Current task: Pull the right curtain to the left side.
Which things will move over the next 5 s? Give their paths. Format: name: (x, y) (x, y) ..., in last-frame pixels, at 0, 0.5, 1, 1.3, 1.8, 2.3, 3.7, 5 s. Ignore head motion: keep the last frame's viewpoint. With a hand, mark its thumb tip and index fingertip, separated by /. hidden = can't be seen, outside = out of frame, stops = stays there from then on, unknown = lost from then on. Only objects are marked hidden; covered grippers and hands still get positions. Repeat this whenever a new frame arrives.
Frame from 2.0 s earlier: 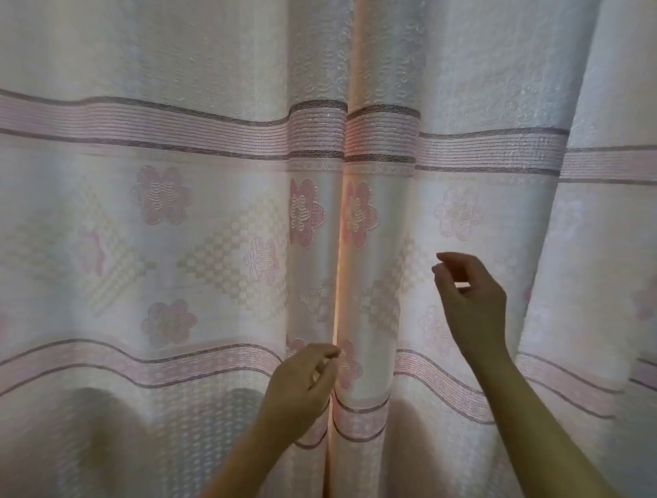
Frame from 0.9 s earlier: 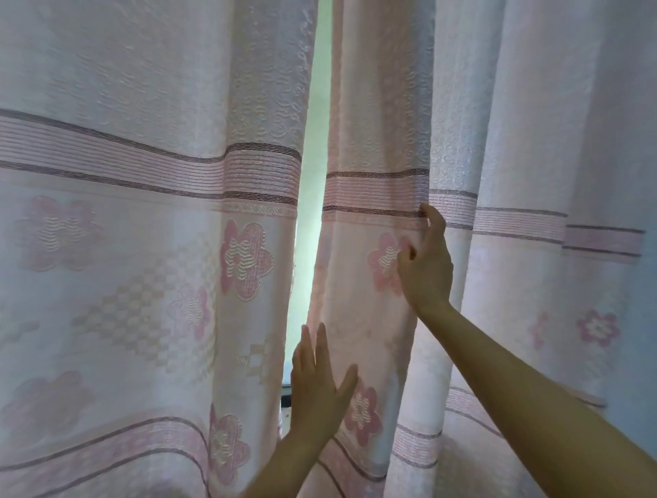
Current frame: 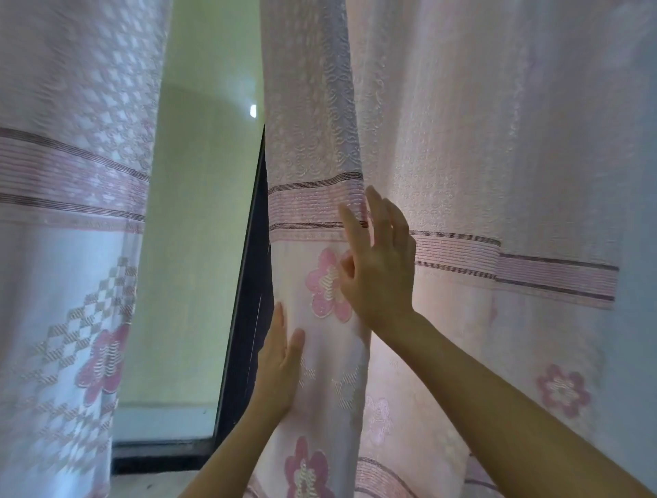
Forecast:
pink floral curtain: (441, 246) (441, 225) (491, 233) (502, 253) (536, 257) (534, 258) (595, 265) outside
left hand: (313, 323)/(295, 292) (353, 280)/(338, 270) (416, 318)/(419, 322) (432, 321)/(431, 337) (482, 324)/(480, 341) (497, 312)/(491, 325) (581, 285)/(564, 277) outside
right hand: (341, 242)/(346, 202) (355, 257)/(354, 235) (478, 240)/(465, 240) (485, 248)/(477, 246) (510, 265)/(510, 240) (523, 252)/(519, 229) (621, 251)/(645, 228) outside

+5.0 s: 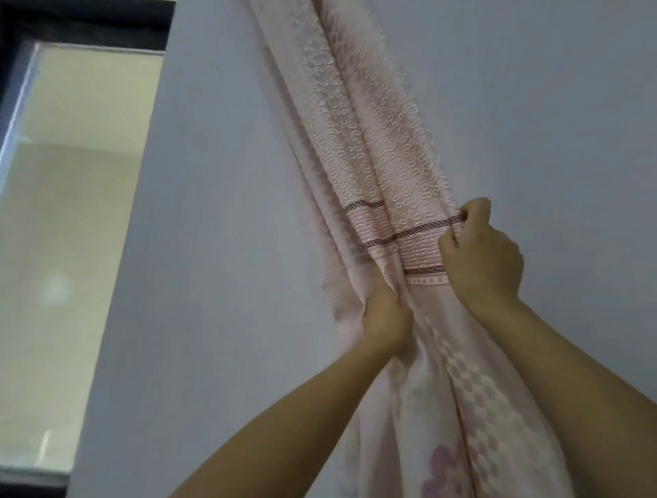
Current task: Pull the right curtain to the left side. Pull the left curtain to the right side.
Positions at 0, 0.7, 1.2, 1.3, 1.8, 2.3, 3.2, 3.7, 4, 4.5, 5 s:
pink floral curtain: (395, 241) (470, 244) (418, 245) (418, 248) (359, 319) (252, 458) outside outside outside outside hidden
left hand: (395, 303)/(380, 272) (510, 307)/(491, 284) (392, 317)/(355, 284) (407, 317)/(359, 284) (363, 381)/(338, 357) outside outside unknown
right hand: (454, 221)/(464, 210) (443, 227)/(489, 195) (451, 242)/(462, 234) (451, 255)/(460, 238) (399, 382)/(432, 341) outside/(306, 496) outside unknown

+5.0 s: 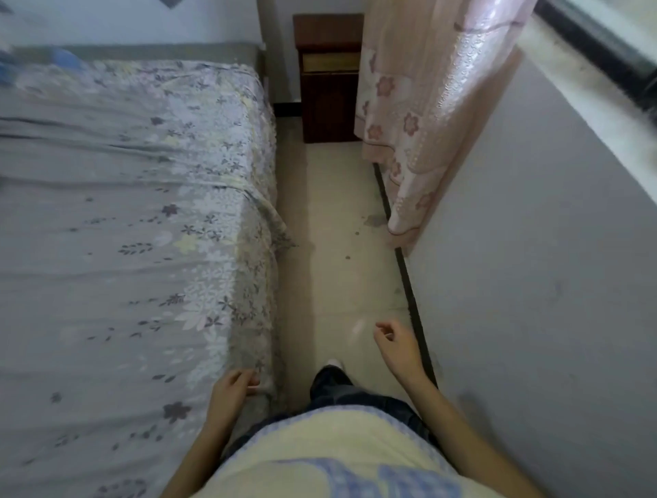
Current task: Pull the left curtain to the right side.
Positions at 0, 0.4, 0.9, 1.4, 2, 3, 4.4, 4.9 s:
pink floral curtain: (431, 103) (431, 103) (431, 103) (431, 103) outside outside outside outside
left hand: (252, 372)/(262, 381) (280, 255)/(290, 256) (345, 121)/(352, 119) outside outside outside outside outside
right hand: (376, 327)/(376, 323) (357, 245)/(355, 242) (429, 123)/(429, 122) outside outside outside outside outside

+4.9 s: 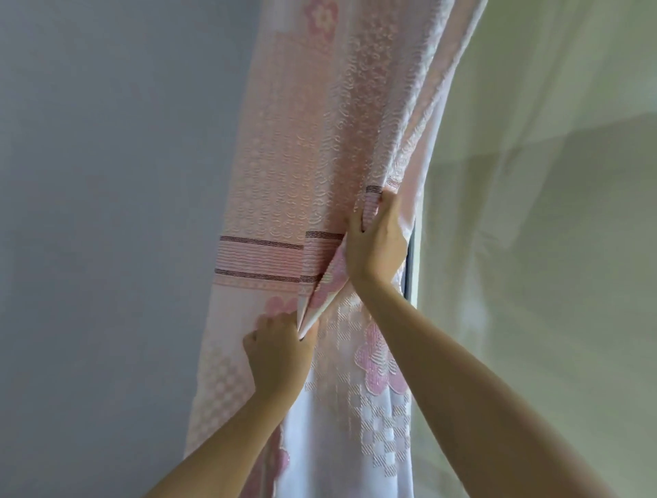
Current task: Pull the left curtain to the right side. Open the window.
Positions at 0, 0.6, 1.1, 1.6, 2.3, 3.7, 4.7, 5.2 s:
pink floral curtain: (323, 241) (279, 245) (274, 241) (259, 250) (229, 258) (289, 301) (280, 465) outside
left hand: (312, 324)/(299, 334) (230, 289)/(174, 269) (213, 294)/(218, 293) (206, 285)/(203, 302) (170, 275)/(168, 290) (248, 355)/(240, 358) outside outside
right hand: (363, 207)/(383, 187) (273, 205)/(282, 196) (250, 214)/(259, 204) (234, 219)/(238, 208) (198, 220)/(204, 210) (241, 258)/(255, 259) outside outside

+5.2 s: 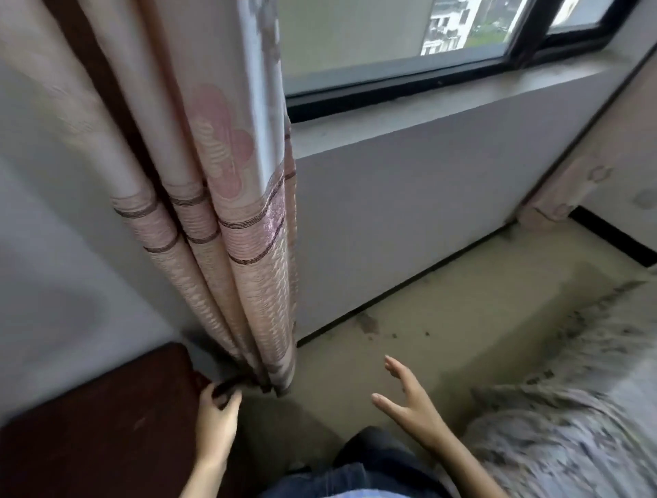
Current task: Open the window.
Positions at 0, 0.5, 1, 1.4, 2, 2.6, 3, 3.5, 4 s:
left hand: (239, 396)/(226, 389) (347, 343)/(357, 348) (431, 315)/(442, 321) (489, 249)/(496, 254) (578, 222)/(588, 226) (549, 192)/(560, 193) (567, 149)/(575, 150) (589, 88)/(582, 92) outside
right hand: (375, 396)/(381, 354) (470, 381)/(473, 378) (527, 366)/(531, 358) (597, 291)/(597, 286) outside (629, 200)/(623, 201) (601, 170)/(595, 169) (619, 73)/(602, 83) outside

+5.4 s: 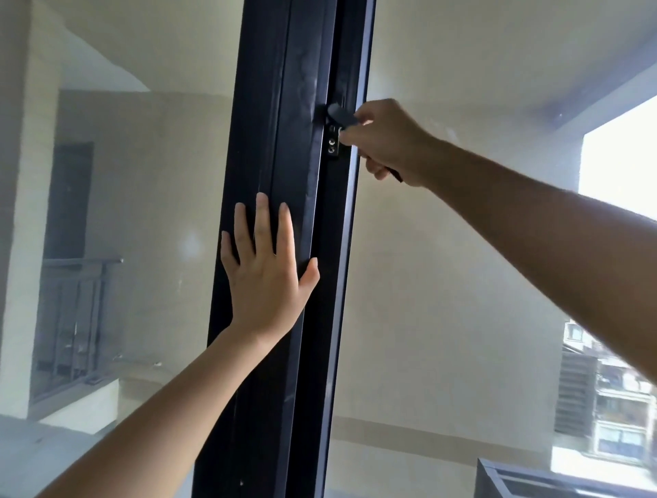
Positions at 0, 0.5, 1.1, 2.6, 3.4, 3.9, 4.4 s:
black-framed window sash: (483, 257) (468, 248) (490, 285) (500, 328) (483, 334) (469, 325) (471, 318)
left hand: (311, 253)/(279, 209) (308, 251)/(278, 210) (376, 368)/(343, 321) (359, 360)/(323, 327) (362, 339)/(333, 313) (370, 326)/(347, 304) (391, 313)/(375, 296)
right hand: (347, 136)/(346, 135) (362, 93)/(355, 86) (435, 310)/(418, 271) (438, 355)/(434, 310) (434, 343)/(430, 308) (427, 335)/(429, 302) (426, 327)/(431, 296)

